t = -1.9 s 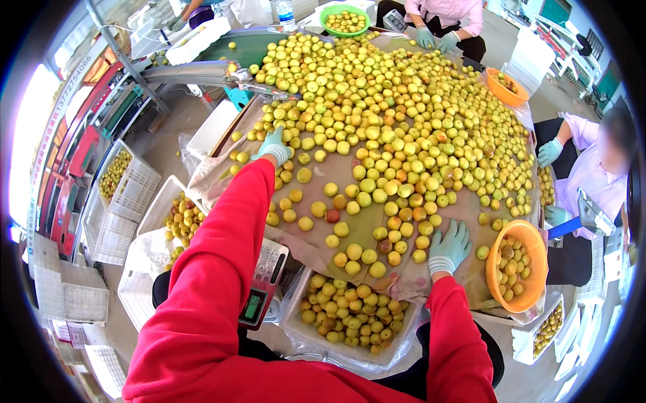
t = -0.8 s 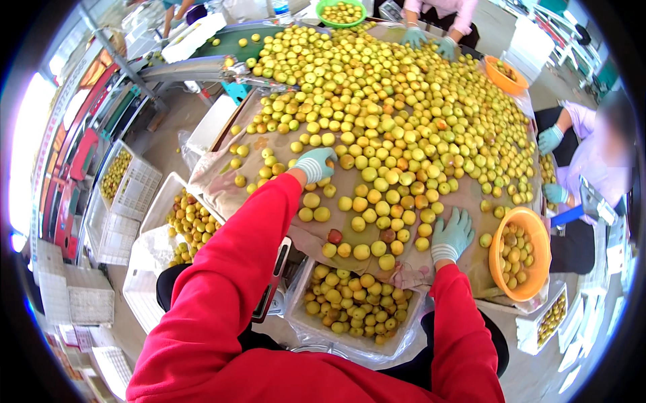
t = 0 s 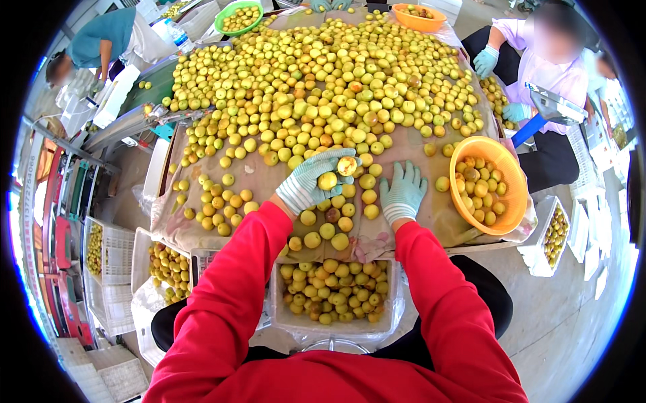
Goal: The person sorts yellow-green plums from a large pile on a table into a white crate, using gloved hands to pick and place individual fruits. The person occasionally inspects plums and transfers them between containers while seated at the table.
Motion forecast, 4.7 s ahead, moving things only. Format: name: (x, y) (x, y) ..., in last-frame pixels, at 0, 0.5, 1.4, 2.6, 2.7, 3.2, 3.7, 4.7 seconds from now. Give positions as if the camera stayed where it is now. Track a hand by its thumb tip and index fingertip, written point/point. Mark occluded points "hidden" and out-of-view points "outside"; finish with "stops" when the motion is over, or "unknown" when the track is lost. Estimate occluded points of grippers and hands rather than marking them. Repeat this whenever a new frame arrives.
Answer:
pair of yellow plums: (337, 173) (201, 242) hidden hidden hidden hidden hidden hidden
handful of yellow-orange plums: hidden hidden (255, 266) (238, 250) (232, 249) stops
left hand: (337, 160)/(352, 152) (202, 236)/(201, 220) (257, 255)/(264, 246) (238, 230)/(240, 235) (226, 228)/(234, 228) (221, 229)/(235, 226) (216, 228)/(231, 237) (220, 227)/(233, 236)
right hand: (384, 182)/(398, 165) (389, 179)/(401, 162) (299, 194)/(292, 187) (228, 199)/(228, 195) (227, 199)/(227, 190) (308, 159)/(318, 140) (311, 120)/(316, 103) (281, 224)/(275, 196)

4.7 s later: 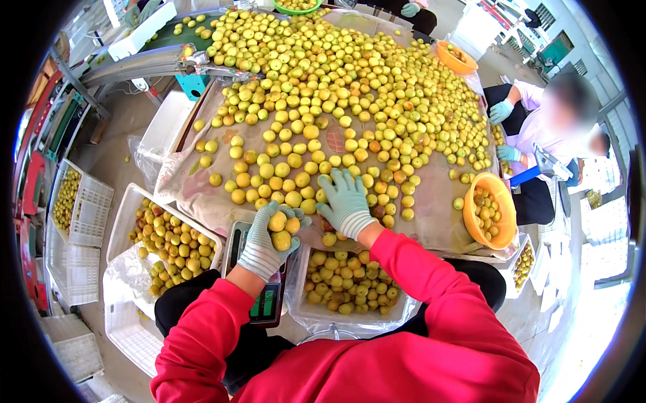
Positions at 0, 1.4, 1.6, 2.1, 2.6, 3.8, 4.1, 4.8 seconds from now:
handful of yellow-orange plums: (283, 229) (289, 242) (290, 241) (291, 231) (292, 237) (300, 239) (300, 239) (319, 268)
yellow-green plum: hidden hidden hidden hidden hidden (374, 157) (372, 171) hidden
left hand: (273, 201)/(286, 214) (281, 221)/(298, 226) (277, 215)/(297, 215) (276, 209)/(294, 201) (283, 214)/(301, 209) (296, 216)/(311, 210) (298, 219)/(312, 210) (332, 250)/(338, 252)
right hand: (318, 211)/(319, 182) (348, 107)/(351, 102) (342, 119)/(347, 114) (353, 163)/(364, 144) (407, 110)/(406, 103) (370, 166)/(367, 144) (364, 181)/(362, 162) (343, 218)/(336, 204)

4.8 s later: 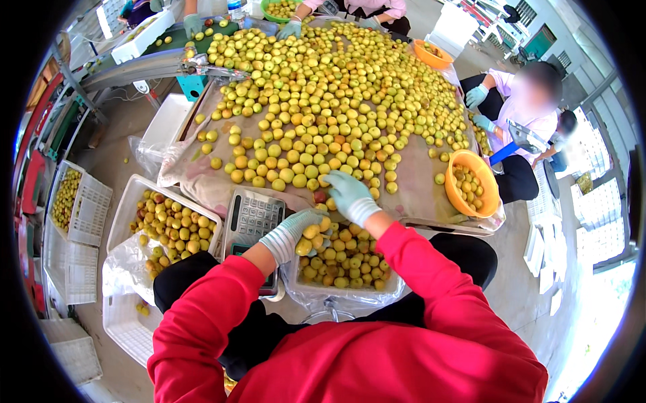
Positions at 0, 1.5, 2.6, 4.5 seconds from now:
left hand: (323, 216)/(329, 222) (314, 205)/(327, 209) (389, 234)/(391, 208) (329, 240)/(332, 227)
right hand: (332, 190)/(325, 178) (329, 175)/(321, 166) (389, 207)/(372, 198) (357, 202)/(357, 186)

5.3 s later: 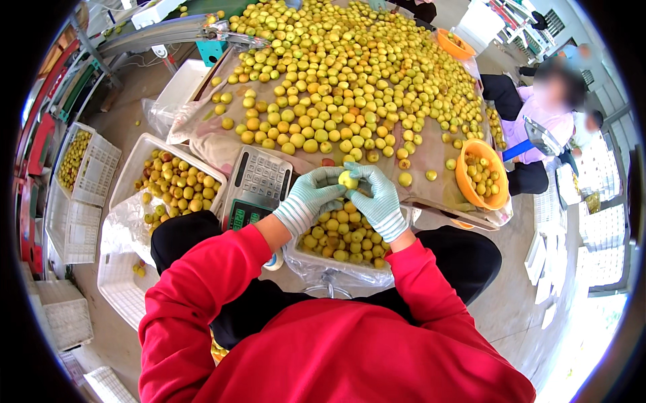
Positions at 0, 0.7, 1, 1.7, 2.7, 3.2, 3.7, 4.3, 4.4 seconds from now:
yellow-green plum: (348, 180) (344, 176) (341, 179) (331, 176) hidden hidden hidden hidden hidden
yellow plum: hidden hidden hidden (402, 179) (384, 165) (406, 181) hidden hidden hidden
left hand: (343, 186)/(345, 174) (342, 188)/(340, 163) (345, 193)/(341, 166) (333, 182)/(334, 193) (340, 199)/(342, 190) (339, 182)/(346, 198) (335, 205)/(336, 189) (362, 177)/(368, 156) (374, 165)/(377, 142)
right hand: (351, 195)/(353, 177) (343, 191)/(355, 180) (343, 197)/(353, 186) (404, 171)/(412, 163) (373, 174)/(378, 158) (403, 162)/(406, 167) (394, 175)/(392, 173) (384, 160)/(393, 143) (385, 160)/(394, 143)

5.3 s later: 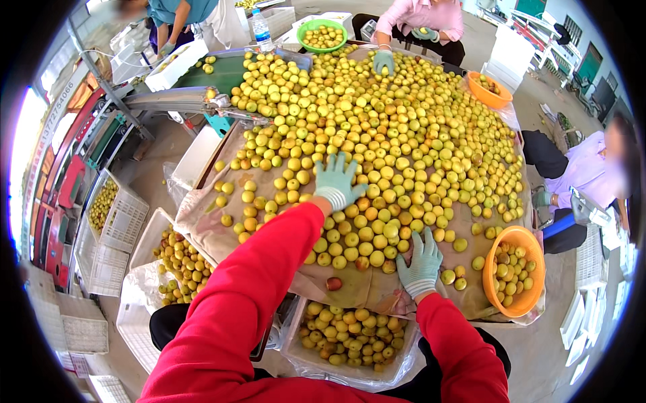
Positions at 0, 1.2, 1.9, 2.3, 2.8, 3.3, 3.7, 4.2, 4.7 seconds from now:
handful of orange-blushed plums: hidden hidden (332, 137) (346, 156) (319, 137) (329, 147) (336, 156) (322, 126) (323, 135)
left hand: (365, 186)/(353, 159) (348, 140)/(350, 133) (337, 140)/(328, 135) (346, 162)/(341, 156) (319, 141)/(315, 135) (330, 127)/(328, 117) (334, 159)/(337, 151) (327, 132)/(321, 130) (325, 111)/(324, 106)

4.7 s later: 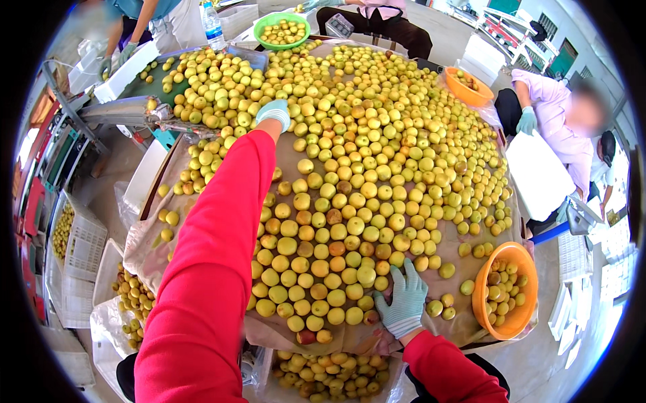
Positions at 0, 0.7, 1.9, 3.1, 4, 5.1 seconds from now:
handful of orange-blushed plums: (279, 147) (282, 164) (269, 399) outside outside hidden
pale yellow plum: hidden hidden (339, 383) (344, 392) outside outside
left hand: (283, 117)/(282, 111) (280, 176)/(284, 164) (275, 402)/(281, 369) (264, 382)/(293, 398) (251, 391)/(292, 394) (447, 313)/(450, 305)
right hand: (377, 296)/(395, 269) (372, 289)/(389, 264) (338, 393)/(336, 367) (366, 389)/(346, 381) outside/(349, 401) (451, 394)/(438, 395)

